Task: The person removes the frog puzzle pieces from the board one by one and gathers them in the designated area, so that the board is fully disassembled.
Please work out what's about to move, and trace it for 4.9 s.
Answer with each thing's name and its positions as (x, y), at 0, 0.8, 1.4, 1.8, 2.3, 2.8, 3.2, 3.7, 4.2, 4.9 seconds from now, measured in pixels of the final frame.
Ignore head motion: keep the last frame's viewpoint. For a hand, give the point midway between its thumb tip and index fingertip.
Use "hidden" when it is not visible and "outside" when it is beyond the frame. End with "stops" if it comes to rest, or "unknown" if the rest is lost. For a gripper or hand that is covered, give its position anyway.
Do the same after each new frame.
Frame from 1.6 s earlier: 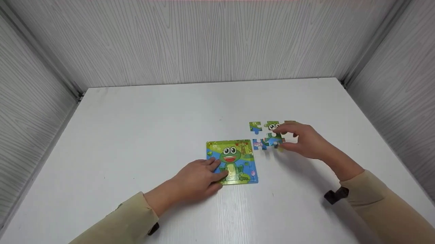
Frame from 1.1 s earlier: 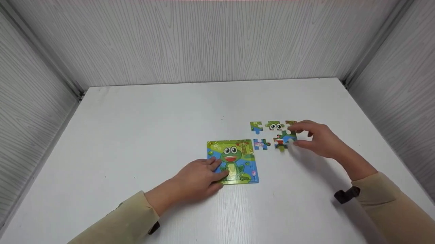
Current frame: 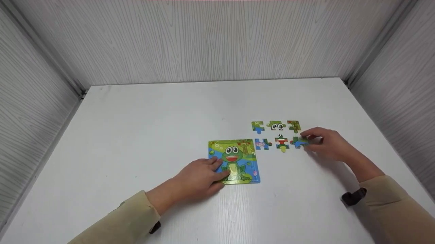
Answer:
left hand: (224, 174) (224, 174) (223, 171) (214, 166) (210, 165) stops
right hand: (300, 139) (300, 135) (269, 138) (241, 151) (222, 163) (220, 166) (220, 167) (220, 165) (220, 166) (218, 169)

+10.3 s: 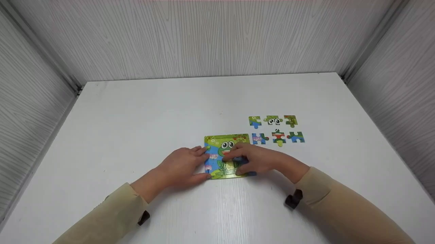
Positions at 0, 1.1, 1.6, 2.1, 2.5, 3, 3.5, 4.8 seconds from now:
frog belly puzzle piece: (230, 168) (230, 168) (230, 168) (230, 168) (230, 168) (230, 167) (230, 166) (228, 154)
right hand: (227, 163) (227, 165) (228, 163) (229, 162) (229, 163) (229, 162) (229, 162) (230, 148)

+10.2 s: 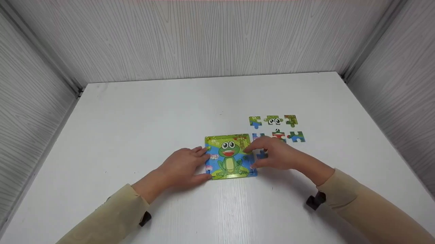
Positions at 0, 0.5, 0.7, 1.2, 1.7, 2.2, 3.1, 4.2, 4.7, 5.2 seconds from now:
blue corner puzzle piece with lily pad: (246, 165) (246, 166) (246, 166) (246, 165) (246, 166) (246, 166) (247, 165) (257, 157) (280, 151) (293, 149)
right hand: (245, 157) (240, 164) (240, 164) (241, 164) (241, 165) (241, 165) (242, 164) (253, 154) (275, 146) (289, 145)

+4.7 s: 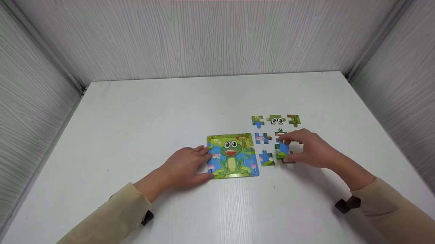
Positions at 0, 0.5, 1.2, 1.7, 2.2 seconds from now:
blue corner puzzle piece with lily pad: (282, 150) (296, 149) (306, 153) stops
right hand: (277, 146) (291, 145) (302, 149) stops

